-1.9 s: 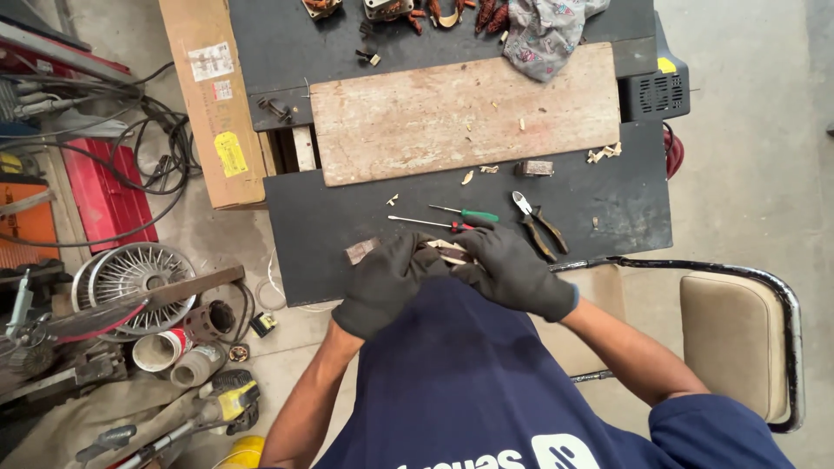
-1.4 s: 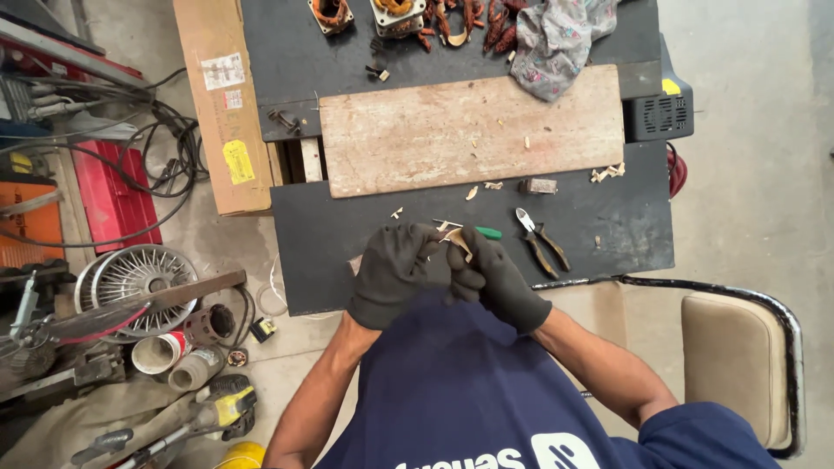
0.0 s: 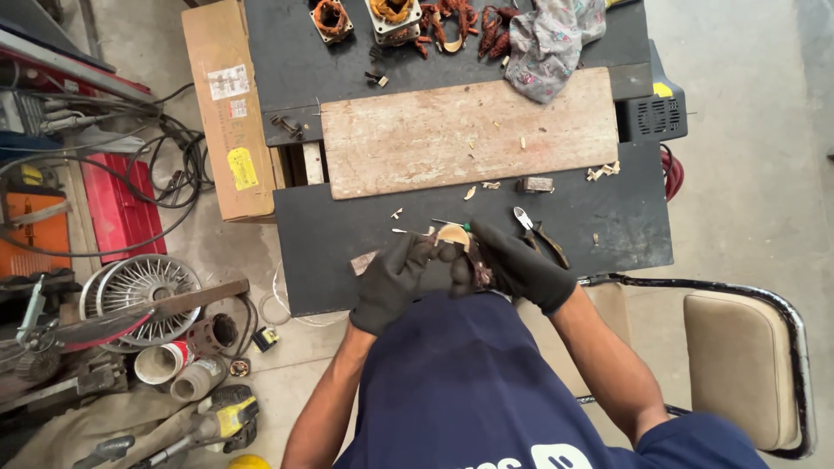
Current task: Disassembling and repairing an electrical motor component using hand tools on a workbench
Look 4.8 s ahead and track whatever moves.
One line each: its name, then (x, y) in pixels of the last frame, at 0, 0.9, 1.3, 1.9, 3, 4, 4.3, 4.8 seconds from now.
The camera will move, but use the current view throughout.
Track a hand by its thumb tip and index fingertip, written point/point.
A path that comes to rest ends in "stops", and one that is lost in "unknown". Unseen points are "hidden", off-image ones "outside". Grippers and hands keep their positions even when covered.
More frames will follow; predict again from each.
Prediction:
curved copper coil piece with paper insulation: (453, 236) (440, 275) (448, 259) (450, 292) (428, 262) (421, 222) (425, 211) (480, 130)
left hand: (428, 244)/(430, 252) (442, 284)/(436, 262) (451, 265)/(460, 243) (454, 296)/(453, 312) (439, 243)/(435, 277) (397, 210)/(418, 235) (407, 193)/(422, 221) (347, 197)/(357, 203)
right hand: (466, 223)/(446, 257) (456, 288)/(467, 280) (463, 268)/(476, 274) (460, 297)/(452, 285) (439, 270)/(445, 257) (424, 232)/(438, 248) (430, 219)/(437, 226) (489, 148)/(487, 152)

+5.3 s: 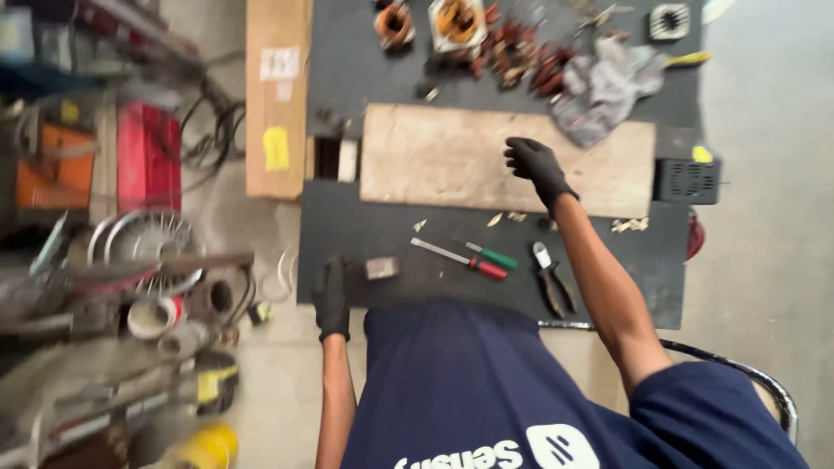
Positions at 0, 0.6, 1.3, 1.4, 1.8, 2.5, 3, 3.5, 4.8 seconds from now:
rusty hexagonal stator core: (380, 268) (373, 255) (375, 251) (376, 250) (366, 246) (374, 252) stops
bare square stator core: (563, 224) (563, 224) (563, 224) (563, 224) (563, 224) (563, 224) (564, 215) (640, 248) (607, 251)
left hand: (342, 248)/(342, 253) (368, 246)/(365, 242) (373, 243)/(368, 241) (379, 237)/(373, 240) (412, 223)/(418, 219) (448, 224)/(444, 214) (468, 216)/(458, 199) (504, 212)/(486, 224) (528, 206)/(531, 193)
right hand: (509, 139)/(509, 140) (497, 271)/(495, 268) (458, 282)/(457, 277) (460, 287)/(459, 287) (493, 268)/(516, 254) (495, 229)/(494, 227) (563, 217)/(571, 190) (642, 232)/(655, 232) (627, 243)/(620, 242)

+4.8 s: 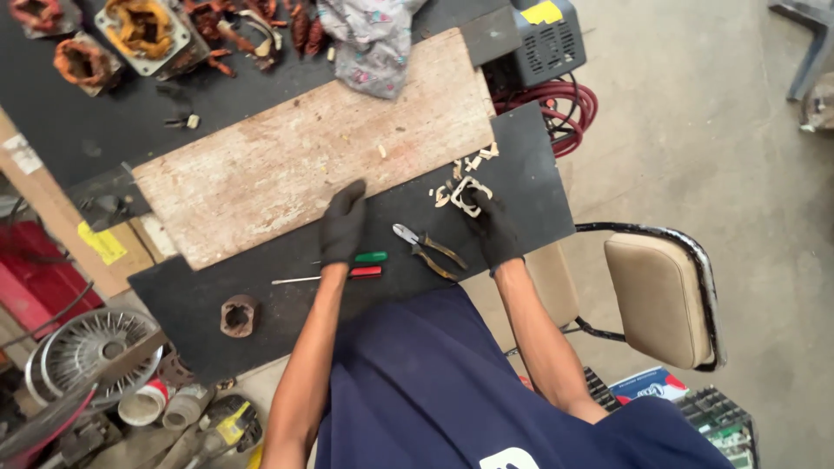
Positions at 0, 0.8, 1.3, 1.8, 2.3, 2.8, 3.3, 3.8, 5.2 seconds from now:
bare square stator core: (470, 197) (500, 165) (516, 199) (492, 229) (326, 311) (234, 344) hidden hidden (14, 112)
left hand: (362, 199)/(360, 181) (420, 209)/(414, 193) (424, 197)/(423, 191) (433, 219)/(437, 206) (321, 263)/(347, 259) (209, 336)/(219, 319) (242, 308)/(214, 291) (228, 311)/(224, 312) (78, 100)/(36, 77)
right hand: (476, 191)/(472, 189) (495, 146)/(495, 144) (520, 184)/(516, 187) (523, 211)/(491, 200) (323, 370)/(307, 335) (324, 352)/(329, 333) (293, 369)/(302, 345) (304, 362)/(316, 340) (399, 279)/(394, 265)

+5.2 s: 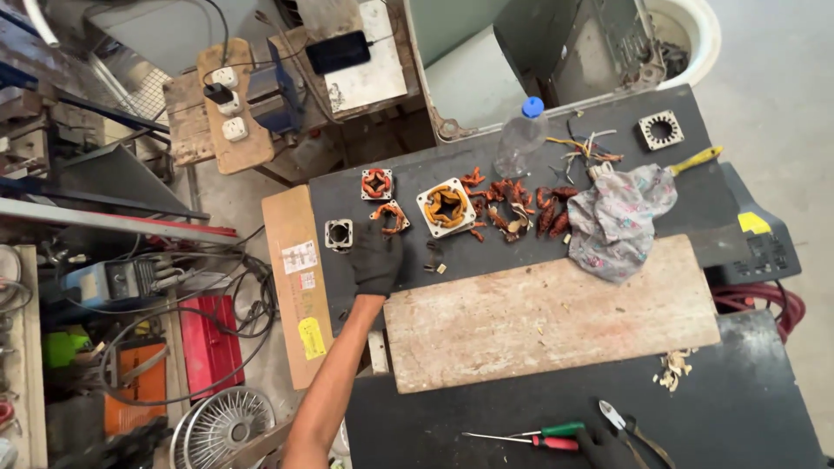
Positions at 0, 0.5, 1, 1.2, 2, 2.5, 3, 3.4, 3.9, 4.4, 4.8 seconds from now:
small stator with orange copper windings: (388, 219) (388, 219) (389, 395) (412, 439) (419, 458) (406, 424) (415, 435) (416, 440) (420, 451) outside outside
diagonal cutting pliers: (631, 433) (631, 433) (631, 433) (631, 433) (621, 447) (624, 447) (621, 465) outside outside stops
green-handled screwdriver: (550, 431) (550, 431) (550, 431) (550, 431) (550, 431) (550, 431) (550, 431) (550, 431) (550, 431) (540, 416) (554, 444)
red-handled screwdriver: (521, 439) (521, 439) (521, 439) (521, 439) (521, 439) (521, 439) (521, 439) (521, 439) outside outside outside
left hand: (392, 235)/(376, 218) (395, 230)/(391, 230) (364, 375)/(384, 376) (386, 433)/(408, 443) (411, 453)/(401, 463) (390, 453)/(397, 453) (398, 462)/(400, 455) (429, 464)/(383, 446) outside/(425, 451) outside outside
right hand: (582, 449)/(574, 429) (586, 437)/(587, 448) (569, 450)/(579, 451) outside/(562, 467) (609, 467)/(617, 451) (622, 445)/(632, 427) (621, 448)/(635, 429) (616, 441)/(621, 426) (532, 458)/(525, 436) (544, 433)/(537, 412) (559, 464)/(552, 442)

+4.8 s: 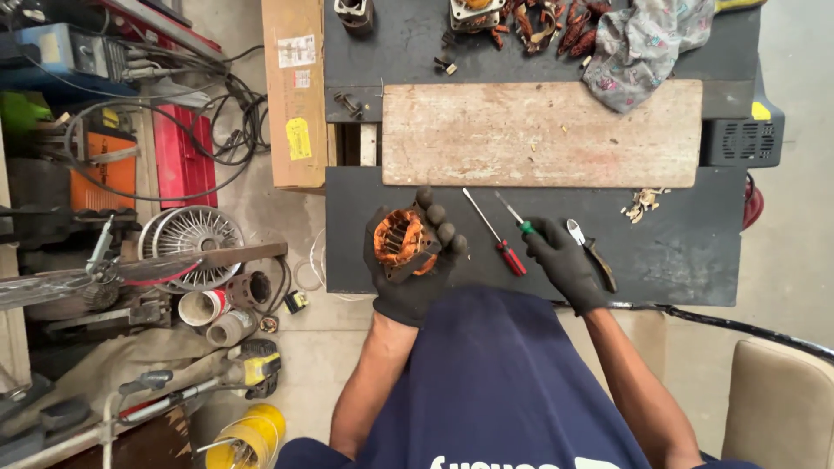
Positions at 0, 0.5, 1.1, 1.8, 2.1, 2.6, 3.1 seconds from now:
small stator with orange copper windings: (404, 242) (426, 237) (432, 247) (451, 253) (458, 276) (471, 307) (467, 276)
green-handled screwdriver: (523, 223) (519, 275) (516, 279) (515, 263) (518, 277) (522, 293) (554, 247)
left hand: (383, 211)/(426, 193) (375, 218)/(423, 203) (380, 212)/(431, 203) (405, 229)/(426, 196) (428, 268)/(444, 217) (408, 290)/(447, 234) (453, 231)/(482, 222)
right hand: (524, 235)/(521, 223) (530, 288)/(514, 267) (524, 291)/(512, 273) (471, 277)/(487, 257) (479, 292)/(492, 288) (494, 308)/(507, 314) (536, 239)/(542, 244)

